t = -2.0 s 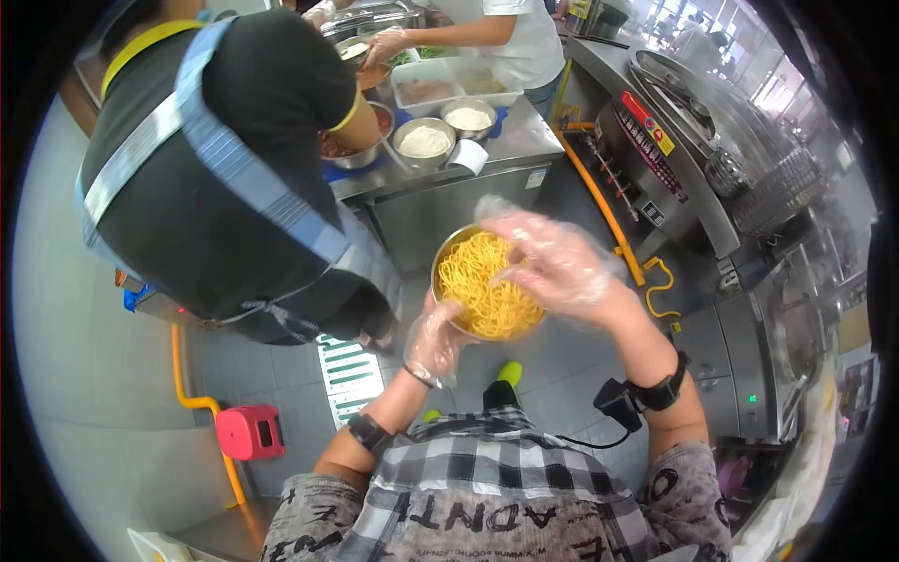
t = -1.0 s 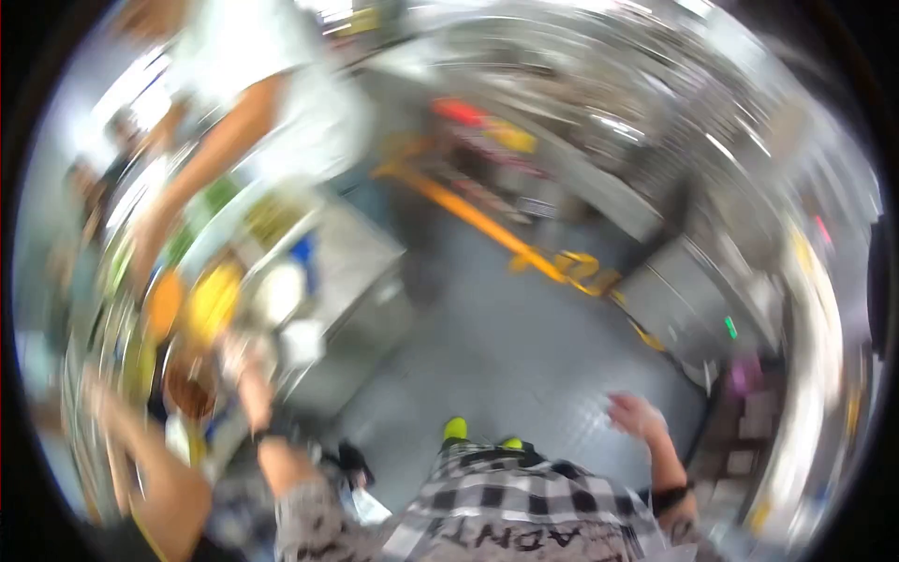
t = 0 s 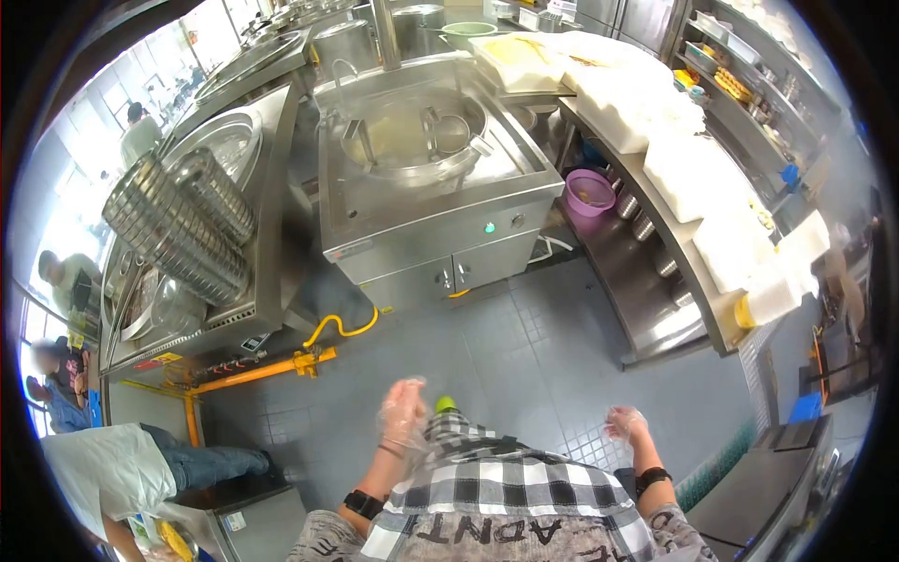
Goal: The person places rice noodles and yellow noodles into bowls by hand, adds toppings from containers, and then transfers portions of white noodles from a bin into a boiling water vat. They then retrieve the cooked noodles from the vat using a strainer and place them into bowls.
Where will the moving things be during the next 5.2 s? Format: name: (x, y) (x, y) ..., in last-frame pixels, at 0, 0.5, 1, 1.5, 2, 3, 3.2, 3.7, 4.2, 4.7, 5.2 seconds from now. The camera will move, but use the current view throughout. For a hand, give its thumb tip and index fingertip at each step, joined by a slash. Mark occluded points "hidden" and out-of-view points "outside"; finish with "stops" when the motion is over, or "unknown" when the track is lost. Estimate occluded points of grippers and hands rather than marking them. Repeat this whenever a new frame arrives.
steel noodle strainer basket: (385, 163) (385, 163) (385, 163) (388, 144) (394, 134) (398, 122) (398, 122) (398, 122) (392, 136) (408, 143) (418, 147)
steel noodle strainer basket: hidden (426, 164) (426, 164) (426, 164) (426, 164) (429, 139) (430, 136) (443, 152) (444, 148) (449, 153) (456, 147)
left hand: (415, 384)/(422, 388) (362, 194)/(360, 192) (367, 100)/(356, 100) (368, 115)/(360, 122) (383, 110)/(367, 104) (433, 100)/(432, 98) (430, 88)/(432, 90) (450, 108)/(449, 109) (364, 104)/(358, 98) (395, 126)/(395, 126) (411, 114)/(400, 98)
right hand: (609, 417)/(610, 413) (542, 237)/(542, 237) (502, 110)/(499, 111) (450, 56)/(445, 47) (454, 59)/(455, 61) (491, 69)/(483, 72) (484, 72)/(481, 76) (474, 99)/(461, 91) (468, 94)/(464, 89) (460, 113)/(461, 111) (553, 100)/(556, 92)

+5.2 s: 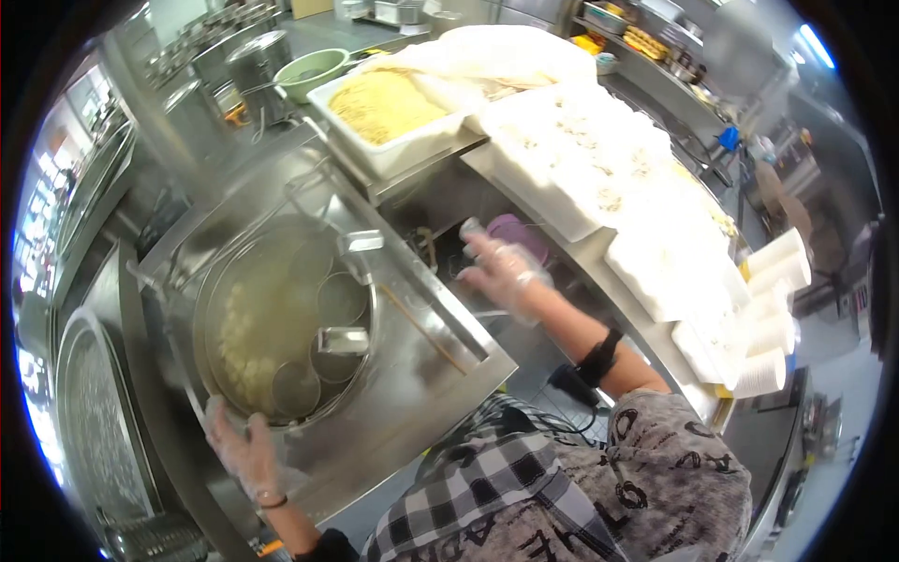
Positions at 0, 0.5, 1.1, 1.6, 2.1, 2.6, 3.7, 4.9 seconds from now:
bundle of white noodles: hidden (634, 157) (653, 94) (613, 90) (597, 27) hidden hidden hidden
bundle of white noodles: hidden hidden hidden (649, 146) (687, 97) (601, 37) (185, 285) hidden
left hand: (252, 424)/(219, 404) (370, 308)/(338, 296) (618, 120)/(612, 74) (612, 99)/(601, 84) (596, 12)/outside unknown
right hand: (472, 274)/(472, 240) (639, 155)/(639, 134) (664, 86)/(655, 72) (652, 137)/(656, 125) (707, 90)/(708, 86) (610, 38)/(607, 18) (183, 226)/(174, 213) (613, 150)/(618, 130)

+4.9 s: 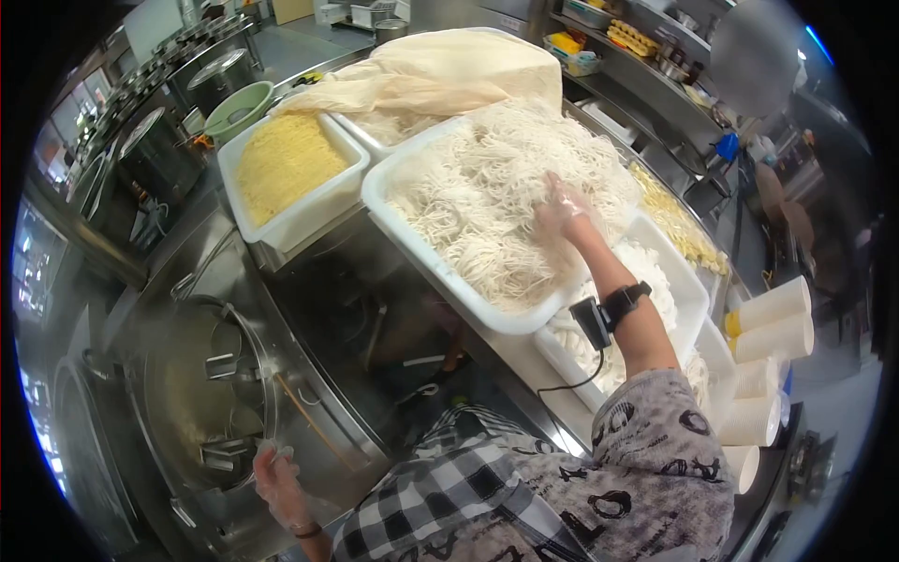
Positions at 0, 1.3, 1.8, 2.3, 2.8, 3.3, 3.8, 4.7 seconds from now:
bundle of white noodles: (548, 218) (435, 95) (164, 129) (153, 357) hidden hidden hidden hidden
bundle of white noodles: hidden (592, 177) (620, 131) (606, 86) (343, 213) (148, 349) (223, 407) (223, 407)
left hand: (280, 460)/(274, 447) (399, 111)/(418, 101) (76, 143)/(119, 84) (143, 362)/(143, 349) (162, 378)/(149, 368) (221, 524)/(209, 519) (254, 537)/(242, 532) (279, 519)/(269, 512)
right hand: (538, 207)/(552, 174) (601, 152)/(618, 145) (635, 112)/(643, 113) (662, 86)/(654, 65) (386, 168)/(371, 143) (135, 312)/(134, 308) (228, 374)/(234, 364) (327, 436)/(338, 438)

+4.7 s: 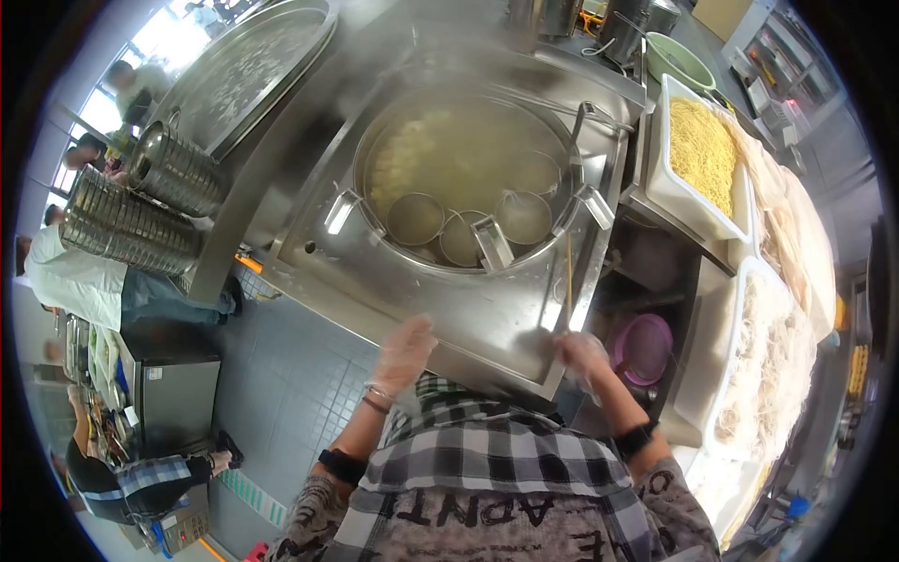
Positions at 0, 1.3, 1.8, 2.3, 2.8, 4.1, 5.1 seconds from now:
steel noodle strainer basket: (414, 219) (414, 219) (414, 219) (414, 219) (407, 212) (405, 208) (391, 202)
long wooden chopsticks: (569, 288) hidden (513, 147) (508, 202) (508, 192) (489, 188) (388, 209)
left hand: (435, 345)/(431, 326) (326, 309)/(327, 296) (336, 299)/(338, 289) (330, 280)/(333, 280) (362, 217)/(356, 187) (358, 215)/(352, 183) (344, 252)/(339, 245)
right hand: (558, 344)/(558, 354) (553, 167)/(554, 164) (545, 157)/(548, 162) (518, 210)/(522, 214) (514, 207)/(525, 211) (498, 211)/(509, 225) (415, 229)/(424, 243)

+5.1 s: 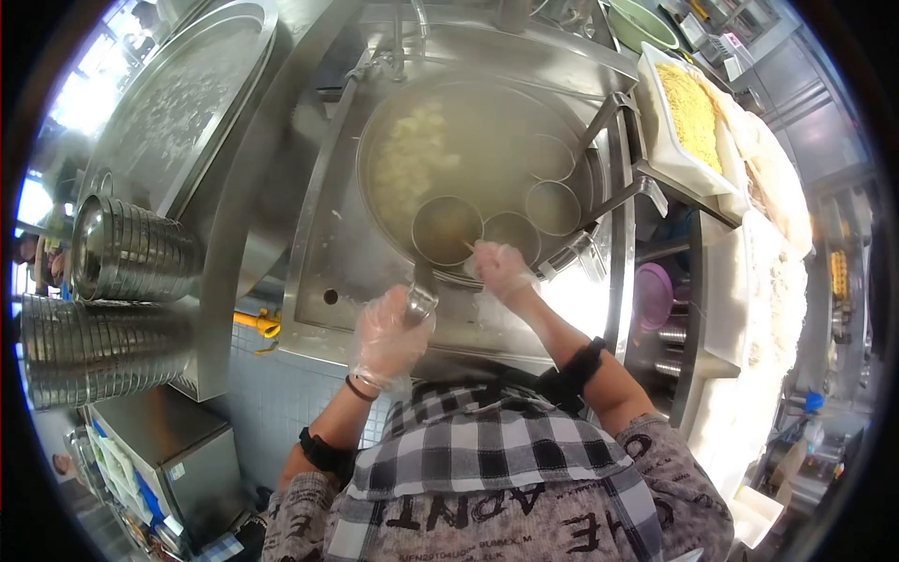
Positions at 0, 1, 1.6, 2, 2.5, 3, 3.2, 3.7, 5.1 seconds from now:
steel noodle strainer basket: (447, 230) (451, 241) (468, 244) hidden hidden hidden hidden (441, 255) (441, 255)
steel noodle strainer basket: (511, 237) (511, 237) (529, 239) (534, 244) (503, 249) (526, 246) (509, 270) (534, 202) (506, 283)
bundle of white noodles: hidden hidden hidden hidden hidden (518, 256) (499, 281) hidden (372, 339)
long wooden chopsticks: (469, 246) (560, 386) stops
steel bowl: hidden hidden hidden hidden hidden (174, 420) (361, 398) (517, 324) (369, 342)
left hand: (428, 310)/(418, 303) (440, 278)/(424, 277) (456, 255)/(432, 238) unknown
right hand: (474, 254)/(482, 265) (643, 319)/(639, 318) (558, 237)/(563, 225) (594, 318)/(590, 317) (534, 356)/(518, 344) (550, 378)/(547, 382) (546, 401)/(555, 413) (565, 360)/(564, 353) (578, 353)/(560, 337)

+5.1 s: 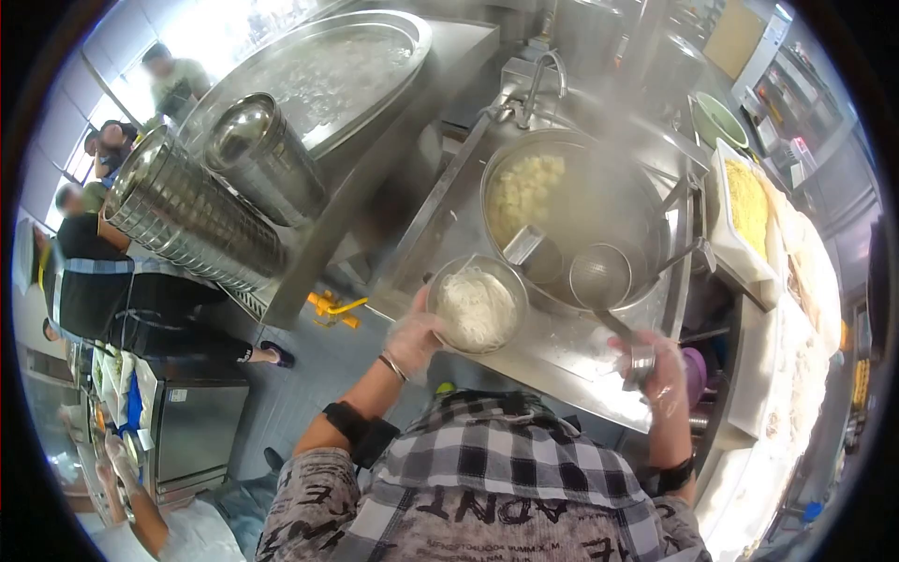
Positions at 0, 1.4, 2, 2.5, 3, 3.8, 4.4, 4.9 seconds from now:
steel noodle strainer basket: (541, 260) hidden (546, 274) (559, 259) (559, 253) (563, 250) (530, 175) (557, 204)
bundle of white noodles: hidden hidden hidden hidden hidden hidden (531, 280) (465, 298)
bundle of white noodles: (475, 306) (441, 302) (452, 261) stops
steel bowl: (476, 303) (440, 296) (451, 258) (444, 251) stops
steel bowl: (138, 171) (138, 171) (138, 171) (138, 171) (144, 164) (427, 296) (533, 274) (476, 290)
left hand: (443, 321)/(436, 285) (411, 317)/(402, 283) (434, 279)/(428, 269) (106, 200)/(98, 185) (109, 219)/(107, 217) (363, 335)/(376, 313) (501, 299)/(498, 254) (433, 314)/(426, 278)
right hand: (645, 332)/(630, 326) (407, 235)/(407, 228) (533, 232)/(540, 224) (552, 338)/(542, 336) (567, 347)/(557, 334) (581, 349)/(565, 337) (586, 315)/(591, 306) (552, 325)/(541, 329)

